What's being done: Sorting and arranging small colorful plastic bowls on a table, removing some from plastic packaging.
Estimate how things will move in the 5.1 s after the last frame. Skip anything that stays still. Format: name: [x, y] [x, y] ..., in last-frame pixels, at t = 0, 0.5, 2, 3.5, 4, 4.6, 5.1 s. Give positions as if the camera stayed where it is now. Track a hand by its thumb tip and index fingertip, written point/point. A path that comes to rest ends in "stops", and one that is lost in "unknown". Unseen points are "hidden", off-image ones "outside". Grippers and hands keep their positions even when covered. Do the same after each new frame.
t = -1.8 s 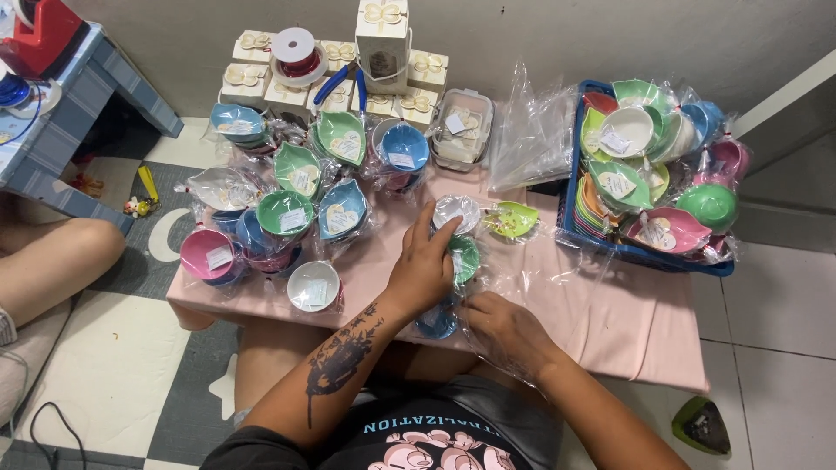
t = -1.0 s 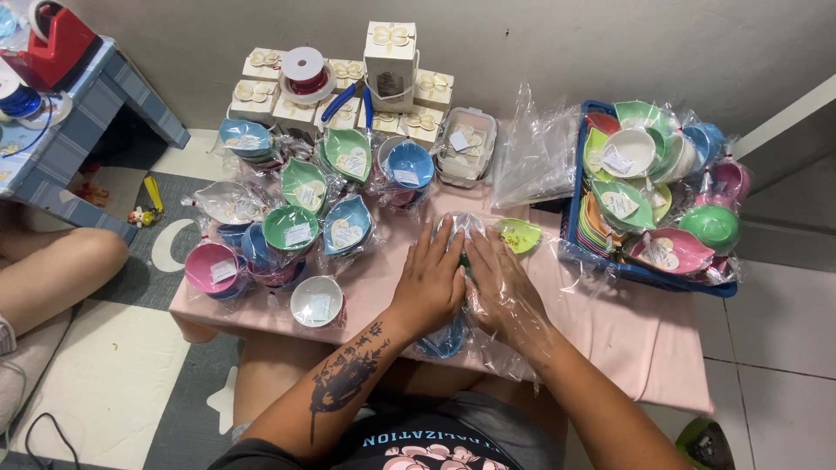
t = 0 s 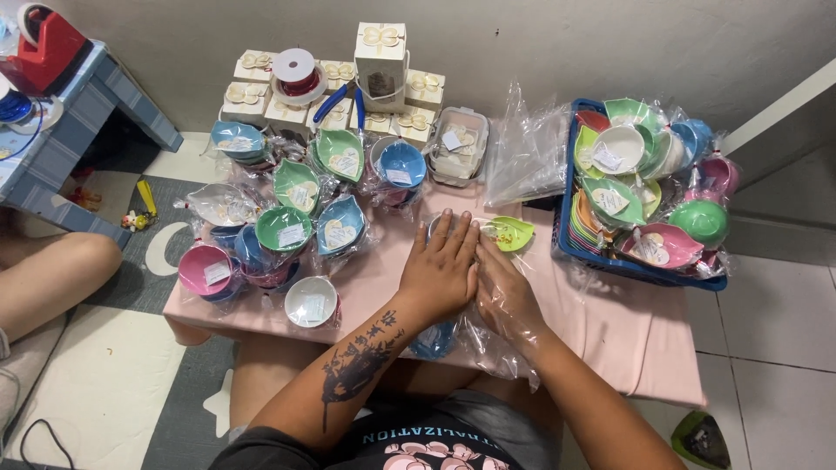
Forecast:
wrapped round white bowl: [311, 302] [311, 302] [311, 302] [318, 297] [465, 315] [627, 316] [539, 310]
left hand: [471, 269]/[474, 225] [469, 267]/[470, 224] [483, 264]/[469, 220] [332, 324]/[331, 311] [464, 342]/[465, 340] [444, 306]/[446, 276] [436, 304]/[433, 260]
right hand: [469, 282]/[472, 242] [614, 275]/[512, 268] [586, 296]/[581, 289] [590, 323]/[600, 304] [558, 356]/[575, 313] [650, 330]/[637, 289] [555, 308]/[553, 288]

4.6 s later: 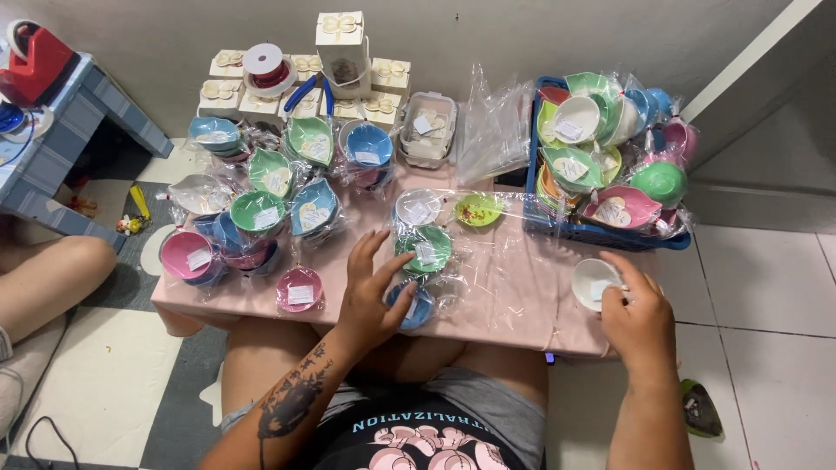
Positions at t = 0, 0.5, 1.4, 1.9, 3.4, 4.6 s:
large clear plastic bag of bowls: [483, 268] [470, 263] [466, 268] [464, 272] [454, 264] [446, 268]
wrapped round white bowl: [596, 283] [515, 285] [464, 297] [451, 289] [433, 296] [415, 296]
left hand: [415, 282]/[415, 252] [411, 283]/[406, 241] [408, 287]/[403, 244] [425, 314]/[422, 257] [424, 324]/[413, 250] [420, 331]/[408, 254]
right hand: [617, 295]/[603, 257] [527, 281]/[527, 264] [482, 285]/[470, 273] [472, 279]/[458, 267] [475, 275]/[464, 276] [442, 306]/[451, 299]

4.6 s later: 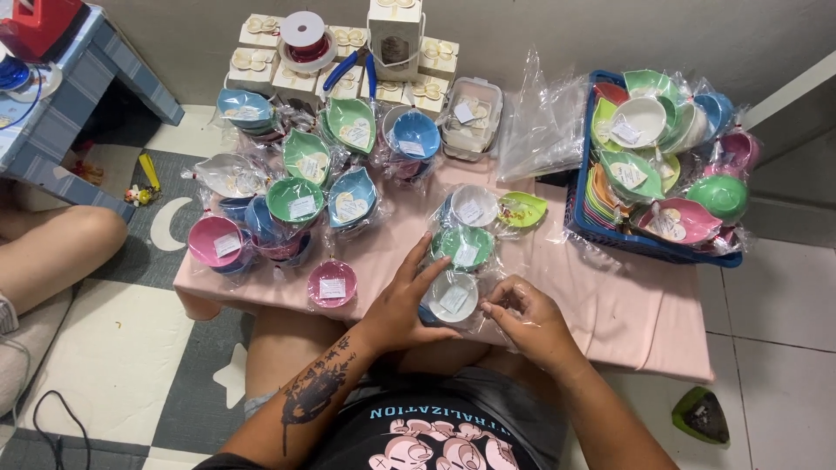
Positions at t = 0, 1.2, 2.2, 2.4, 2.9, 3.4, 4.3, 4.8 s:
wrapped round white bowl: [452, 296] [441, 294] [434, 296] [432, 298] [432, 298] [438, 299] [440, 299] hidden
left hand: [459, 335]/[452, 253] [450, 312]/[443, 252] [449, 313]/[438, 248] [444, 304]/[432, 247] [442, 301]/[438, 253] [449, 297]/[446, 243] [440, 261]/[431, 216] [480, 243]/[489, 202]
right hand: [481, 309]/[491, 302] [476, 306]/[467, 289] [492, 295]/[473, 293] [500, 288]/[485, 286] [471, 310]/[476, 294] [483, 298]/[500, 278] [475, 278]/[471, 267] [478, 285]/[474, 272]

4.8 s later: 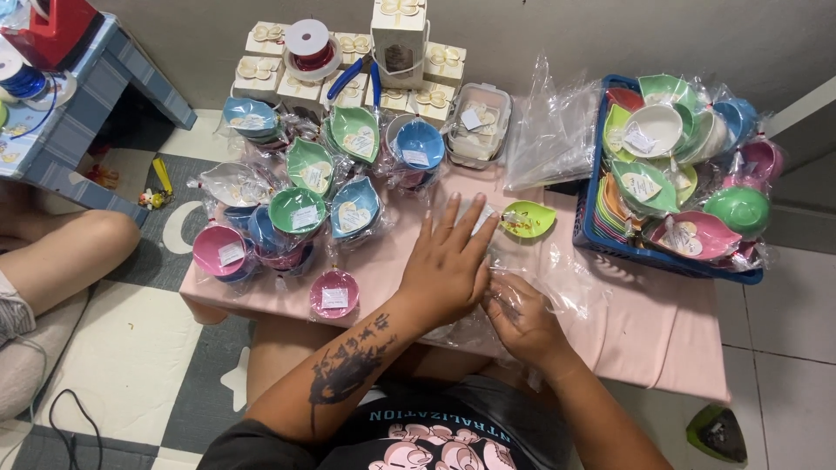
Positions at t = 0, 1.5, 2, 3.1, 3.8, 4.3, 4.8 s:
large clear plastic bag of bowls: [490, 281] [495, 285] [500, 284] [496, 285] [512, 289] [515, 286] [505, 285]
left hand: [485, 259]/[496, 217] [485, 256]/[487, 218] [488, 257]/[490, 221] [488, 262]/[489, 219] [489, 258]/[483, 217] [494, 261]/[492, 220] [378, 287]/[388, 255]
right hand: [484, 300]/[481, 287] [472, 300]/[485, 287] [489, 290]/[492, 281] [510, 269]/[506, 258] [589, 284]/[578, 291] [596, 288]/[580, 293] [601, 310]/[595, 290]

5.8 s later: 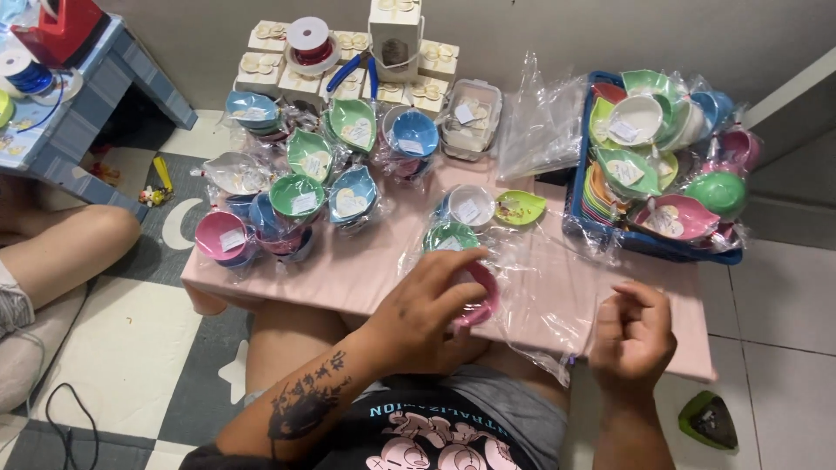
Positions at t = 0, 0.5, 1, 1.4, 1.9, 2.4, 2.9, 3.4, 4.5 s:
large clear plastic bag of bowls: [496, 274] [496, 274] [502, 275] [492, 277] [491, 275] [484, 279] [484, 281] [482, 280] [473, 274]
wrapped round pink bowl: [473, 292] [592, 309] [577, 307] [497, 297] [489, 283] [468, 301] [464, 302] [461, 294] [436, 292]
left hand: [471, 323]/[483, 294] [501, 315]/[526, 285] [429, 276]/[430, 239] [424, 284]/[428, 243] [427, 292]/[433, 249] [429, 292]/[438, 255] [437, 298]/[447, 260] [486, 330]/[488, 303] [410, 271]/[418, 236]
right hand: [611, 309]/[620, 289] [641, 299]/[631, 296] [615, 302]/[608, 295] [534, 293]/[523, 282] [523, 284]/[516, 275] [504, 301]/[503, 294] [493, 304]/[493, 285] [493, 298]/[486, 288] [448, 300]/[462, 293]

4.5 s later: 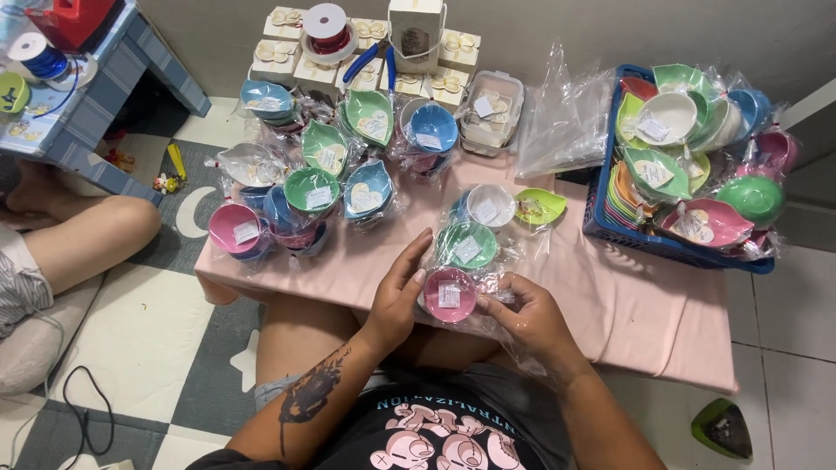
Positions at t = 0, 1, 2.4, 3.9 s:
wrapped round pink bowl: [449, 294] [450, 292] [449, 296] [465, 301]
left hand: [422, 271]/[431, 235] [440, 295]/[435, 259] [463, 330]/[444, 258] [473, 268]/[453, 232]
right hand: [462, 303]/[476, 296] [514, 355]/[498, 289] [490, 305]/[475, 291] [490, 261]/[497, 256]

